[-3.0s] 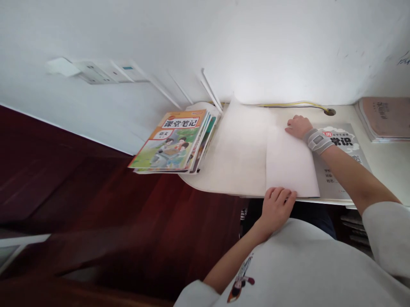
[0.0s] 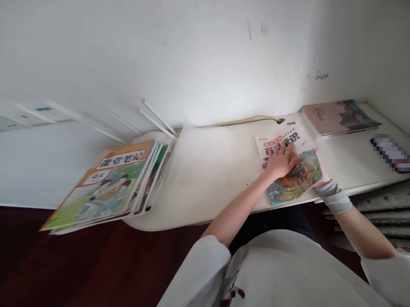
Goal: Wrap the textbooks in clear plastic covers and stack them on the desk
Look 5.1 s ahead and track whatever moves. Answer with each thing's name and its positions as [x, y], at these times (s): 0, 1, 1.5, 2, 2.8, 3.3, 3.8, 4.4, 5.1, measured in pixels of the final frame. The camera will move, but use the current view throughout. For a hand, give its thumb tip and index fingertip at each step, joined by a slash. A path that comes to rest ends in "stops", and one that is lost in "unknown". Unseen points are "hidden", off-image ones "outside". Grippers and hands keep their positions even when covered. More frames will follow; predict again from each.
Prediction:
white illustrated encyclopedia book in clear wrap: [290, 165] [288, 168] [284, 171] [283, 171] [274, 170] [275, 170] [274, 170] [275, 170] [273, 167]
left hand: [297, 157]/[292, 144] [273, 146]/[266, 136] [256, 144]/[249, 151] unknown

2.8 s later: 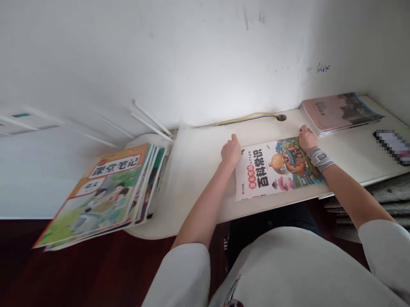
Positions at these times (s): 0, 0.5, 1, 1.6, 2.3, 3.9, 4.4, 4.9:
left hand: [238, 144]/[237, 139] [274, 151]/[263, 145] [269, 154]/[265, 144] [242, 154]/[231, 150] [236, 144]/[232, 135] [242, 148]/[240, 148] [260, 145]/[263, 149] [258, 149]/[261, 148]
right hand: [301, 133]/[300, 131] [303, 133]/[300, 131] [264, 151]/[264, 146] [297, 141]/[299, 133] [303, 134]/[303, 127] [295, 135]/[298, 135] [286, 140]/[286, 141] [303, 140]/[303, 140]

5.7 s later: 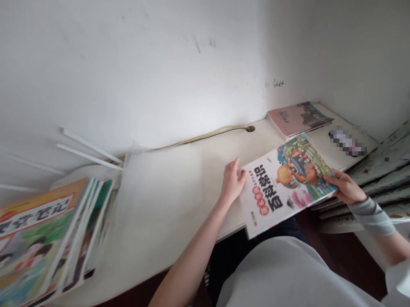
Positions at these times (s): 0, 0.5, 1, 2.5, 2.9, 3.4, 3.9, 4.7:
white illustrated encyclopedia book in clear wrap: [286, 182] [305, 116] [298, 114] [289, 120] stops
orange Chinese class notes book: [35, 243] [35, 243] [35, 243] [35, 243] [35, 243] [35, 243] outside [66, 197]
clear plastic cover sheet: [157, 209] [157, 209] [157, 209] [152, 200] [160, 182] [211, 183] stops
left hand: [246, 171]/[241, 159] [282, 135]/[282, 129] [280, 136]/[280, 132] [185, 183]/[195, 186] [158, 189]/[172, 175] [176, 218]/[187, 205] [70, 249]/[20, 263] [54, 254]/[47, 229]
right hand: [324, 177]/[322, 175] [327, 115]/[330, 117] [320, 114]/[323, 115] [238, 177]/[235, 162] [251, 176]/[247, 155] [266, 192]/[259, 185] stops

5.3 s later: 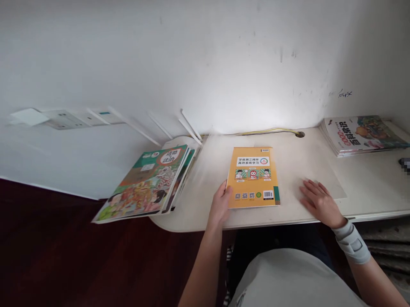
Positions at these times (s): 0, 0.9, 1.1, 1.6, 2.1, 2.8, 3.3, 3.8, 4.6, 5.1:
orange Chinese class notes book: [253, 177] [253, 174] [255, 175] [273, 173] [276, 173] [280, 174] [281, 174] stops
clear plastic cover sheet: [269, 169] [269, 169] [269, 169] [269, 169] [269, 169] [269, 169] [269, 169] [269, 169] [269, 169] [255, 169]
left hand: [234, 186]/[234, 178] [238, 194]/[234, 182] [260, 191]/[248, 172] [305, 190]/[310, 184] [311, 190]/[316, 182] [313, 195]/[317, 185] [294, 194]/[302, 184] [304, 200]/[310, 186] [242, 186]/[230, 172] [244, 188]/[239, 178]
right hand: [303, 199]/[300, 189] [303, 200]/[300, 189] [303, 200]/[299, 189] [320, 190]/[322, 178] [320, 190]/[323, 177] [323, 188]/[322, 178] [323, 189]/[322, 179] [321, 189]/[321, 179] [282, 180]/[276, 169] [286, 177]/[280, 167]

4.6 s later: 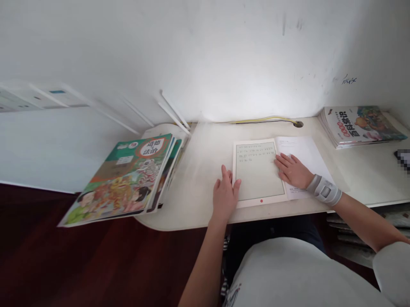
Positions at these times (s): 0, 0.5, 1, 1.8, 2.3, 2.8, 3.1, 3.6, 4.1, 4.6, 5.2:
orange Chinese class notes book: [279, 169] [282, 168] [285, 168] [290, 167] [291, 168] [290, 169] [291, 168] [297, 163] [298, 172] [317, 166] [312, 170]
left hand: [237, 181]/[224, 165] [240, 182]/[234, 171] [241, 182]/[237, 175] [240, 182]/[237, 175] [241, 183]/[241, 175] [251, 170]/[260, 164] [290, 173]/[297, 161] [255, 174]/[248, 162] [256, 171]/[244, 156] [287, 192]/[278, 172] [271, 191]/[269, 178]
right hand: [280, 173]/[274, 162] [284, 170]/[278, 160] [288, 170]/[282, 159] [291, 171]/[286, 159] [292, 172]/[287, 159] [292, 171]/[287, 160] [306, 160]/[290, 162] [345, 168]/[340, 163] [344, 176]/[343, 166] [337, 191]/[341, 151] [323, 195]/[312, 167]

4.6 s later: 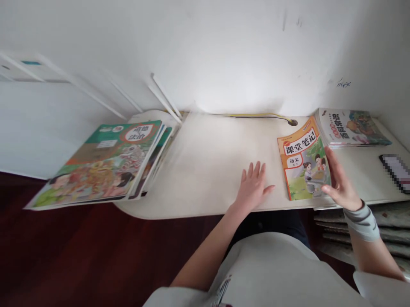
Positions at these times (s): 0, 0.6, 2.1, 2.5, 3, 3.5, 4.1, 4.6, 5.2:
orange Chinese class notes book: [306, 163] [302, 167] [287, 166] [289, 168] [289, 169] [286, 168] stops
left hand: [276, 187]/[269, 168] [261, 186]/[259, 174] [255, 187]/[257, 177] [258, 187]/[255, 173] [259, 187]/[254, 171] [255, 186]/[255, 173] [277, 201]/[284, 187] [274, 203]/[281, 188] [277, 203]/[285, 191]
right hand: [323, 187]/[329, 150] [310, 191]/[302, 164] [266, 145]/[267, 129] [266, 147]/[267, 134] [266, 148]/[267, 139] [263, 145]/[267, 133] [267, 149]/[270, 133] [266, 153]/[267, 139] [265, 152]/[266, 139]

